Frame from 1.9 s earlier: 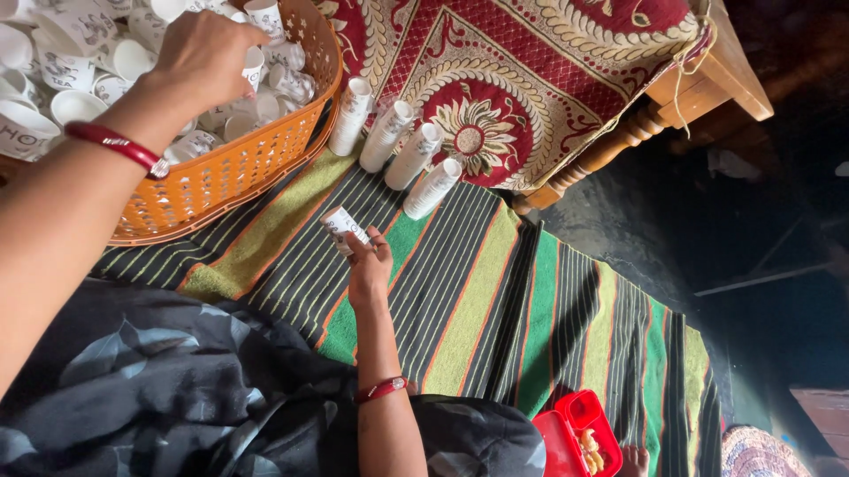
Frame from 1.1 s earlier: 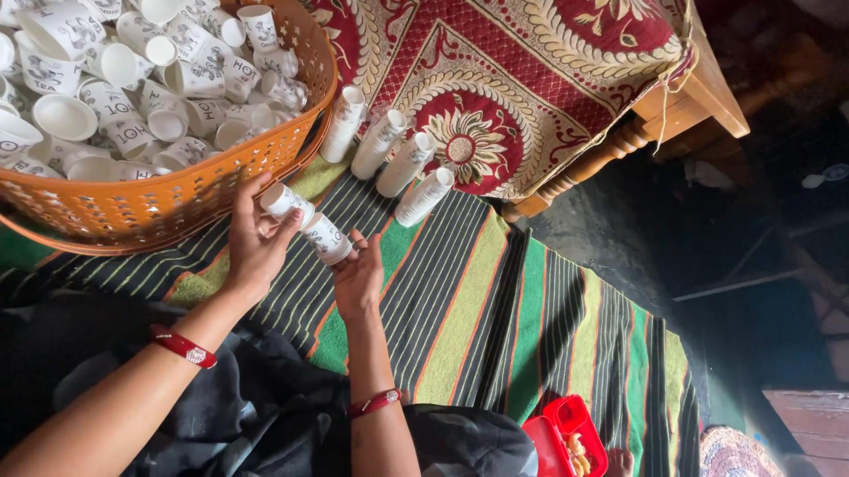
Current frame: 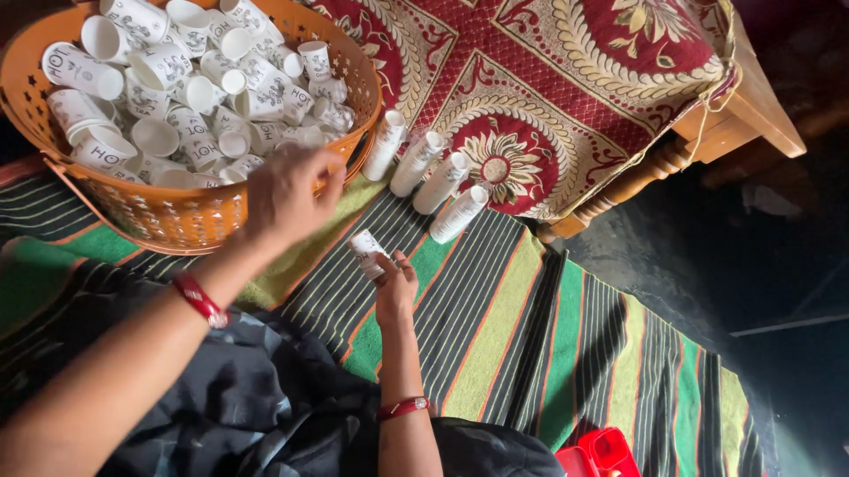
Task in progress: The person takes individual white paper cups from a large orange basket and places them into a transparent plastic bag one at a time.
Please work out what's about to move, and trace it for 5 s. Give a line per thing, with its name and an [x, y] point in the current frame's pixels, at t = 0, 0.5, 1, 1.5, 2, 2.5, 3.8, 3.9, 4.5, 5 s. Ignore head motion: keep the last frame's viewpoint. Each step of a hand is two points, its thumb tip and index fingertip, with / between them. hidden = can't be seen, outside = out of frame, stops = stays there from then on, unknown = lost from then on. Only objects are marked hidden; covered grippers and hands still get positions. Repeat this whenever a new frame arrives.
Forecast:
white printed paper cup: hidden hidden hidden [328, 56] [344, 216] [350, 234] hidden hidden hidden hidden
left hand: [341, 169]/[334, 155] [322, 101]/[281, 126] [340, 128]/[297, 138] [353, 60]/[326, 34] [360, 230]/[336, 197] [358, 240]/[344, 206] [366, 259]/[350, 242] [361, 263]/[346, 253] [317, 106]/[294, 108] [260, 148]/[237, 126]

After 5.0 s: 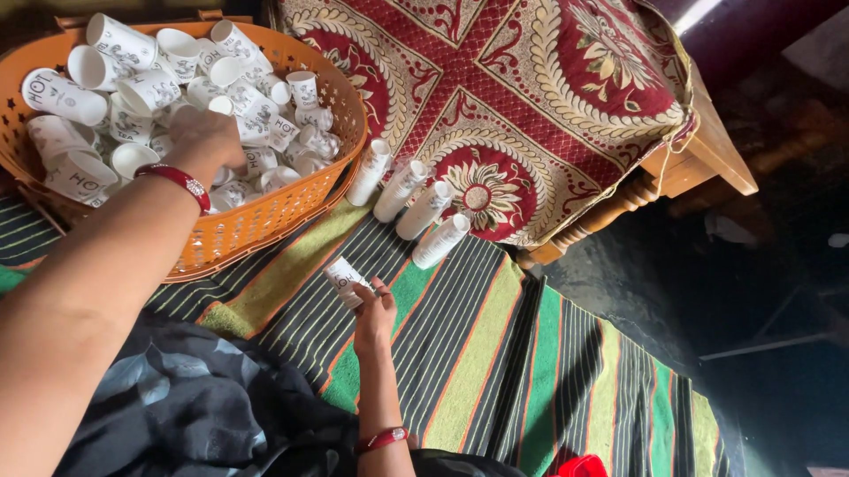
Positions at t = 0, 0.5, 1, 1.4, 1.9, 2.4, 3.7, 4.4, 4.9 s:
white printed paper cup: hidden hidden [323, 249] [327, 266] [338, 271] hidden hidden hidden hidden
white printed paper cup: hidden hidden hidden hidden hidden hidden hidden [303, 200] [333, 254]
left hand: [243, 169]/[220, 148] [247, 140]/[236, 83] [334, 258]/[323, 214] [341, 279]/[324, 250] [346, 284]/[331, 250] [337, 265]/[331, 238] [302, 145]/[286, 161] [296, 208]/[314, 169] [339, 259]/[330, 222]

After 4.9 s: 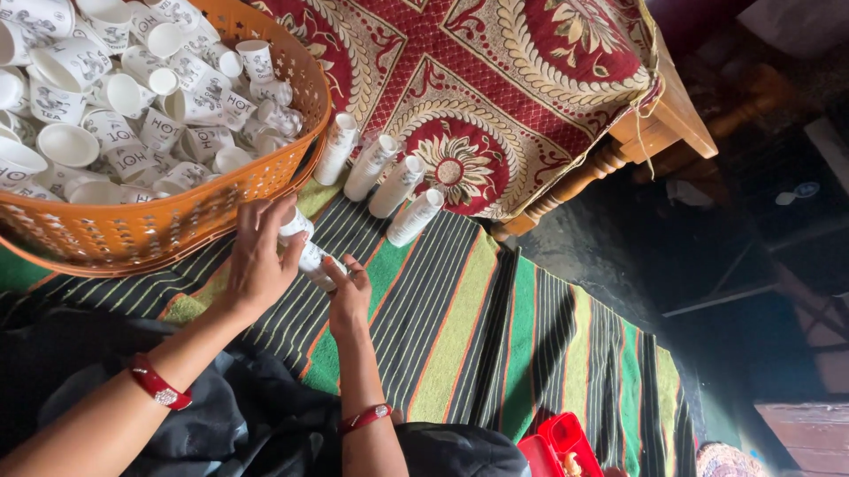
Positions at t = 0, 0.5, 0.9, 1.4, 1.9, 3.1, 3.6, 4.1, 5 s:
white printed paper cup: [256, 61] [256, 61] [256, 61] [256, 61] [263, 52] [300, 136] [271, 233] [276, 238] [291, 244]
left hand: [301, 233]/[288, 193] [308, 245]/[290, 207] [315, 261]/[305, 232] [315, 126]/[307, 108] [269, 113]/[272, 76] [282, 144]/[304, 110] [290, 245]/[266, 233] [289, 243]/[275, 238] [305, 259]/[290, 244]

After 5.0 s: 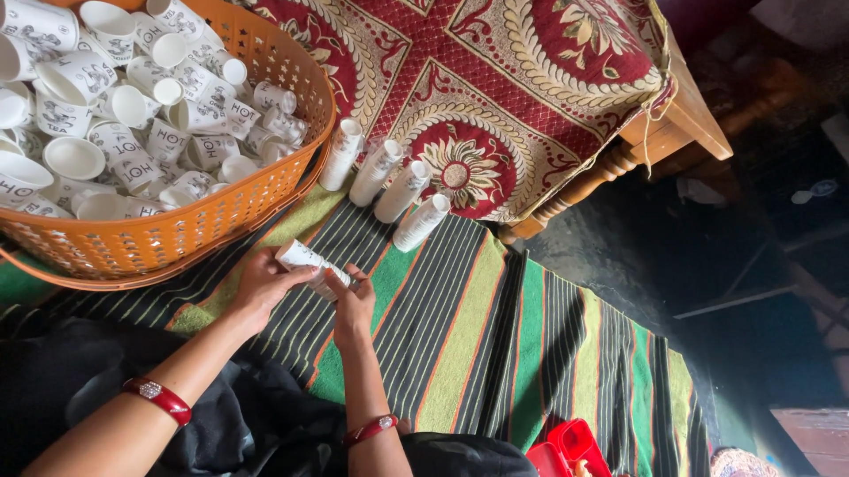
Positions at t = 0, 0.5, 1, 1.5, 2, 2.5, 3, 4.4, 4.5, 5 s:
right hand: [331, 274]/[349, 267] [334, 271]/[349, 267] [334, 271]/[350, 265] [364, 271]/[351, 260] [360, 275]/[350, 257] [364, 267]/[351, 255] [352, 279]/[350, 257] [340, 269]/[351, 259] stops

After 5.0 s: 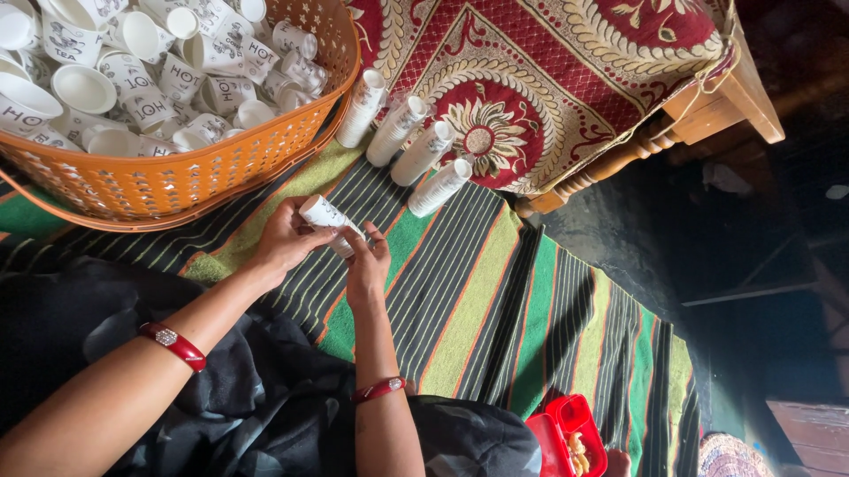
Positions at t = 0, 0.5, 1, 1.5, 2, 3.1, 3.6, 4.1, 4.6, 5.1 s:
white printed paper cup: hidden hidden hidden hidden [332, 38] [292, 205] [299, 210] [299, 210] hidden hidden
left hand: [333, 230]/[318, 207] [324, 226]/[307, 183] [323, 56]/[325, 49] [298, 73]/[301, 62] [328, 64]/[321, 14] [291, 211]/[275, 180] [306, 223]/[290, 187] [309, 225]/[294, 189] [324, 185]/[317, 149] [295, 51]/[308, 47]
right hand: [352, 230]/[367, 224] [348, 226]/[367, 221] [357, 216]/[376, 214] [355, 221]/[375, 220] [349, 220]/[370, 219] [339, 232]/[361, 221] [334, 229]/[359, 221] [335, 229]/[358, 220] [339, 227]/[365, 221] [342, 228]/[370, 224]

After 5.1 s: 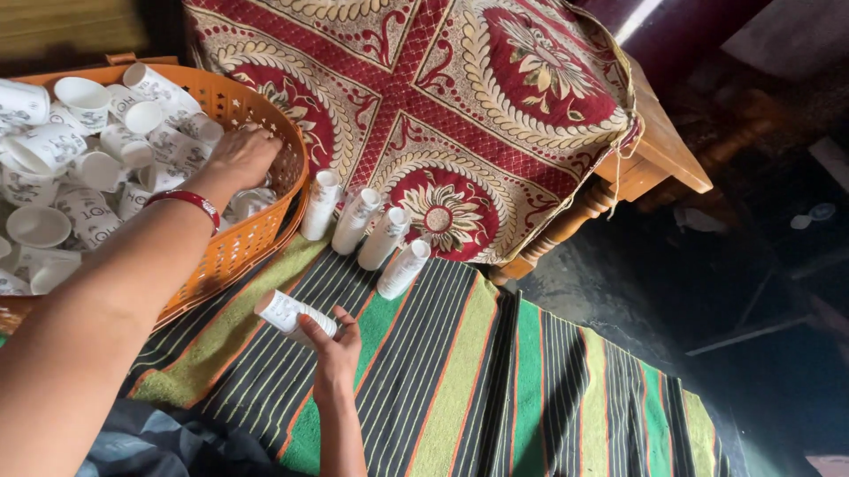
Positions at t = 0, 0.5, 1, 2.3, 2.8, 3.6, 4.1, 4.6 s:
white printed paper cup: hidden hidden hidden [261, 248] [242, 299] [240, 292] [249, 289] [250, 292]
left hand: [251, 155]/[264, 150] [241, 166]/[244, 166] [231, 175]/[256, 163] [273, 260]/[256, 210] [240, 300]/[232, 281] [245, 296]/[226, 276] [252, 296]/[236, 275] [258, 302]/[240, 278]
right hand: [304, 320]/[338, 309] [301, 320]/[335, 308] [301, 320]/[336, 308] [307, 312]/[341, 303] [308, 314]/[340, 304] [301, 316]/[334, 303] [302, 316]/[334, 302] [329, 320]/[326, 298]

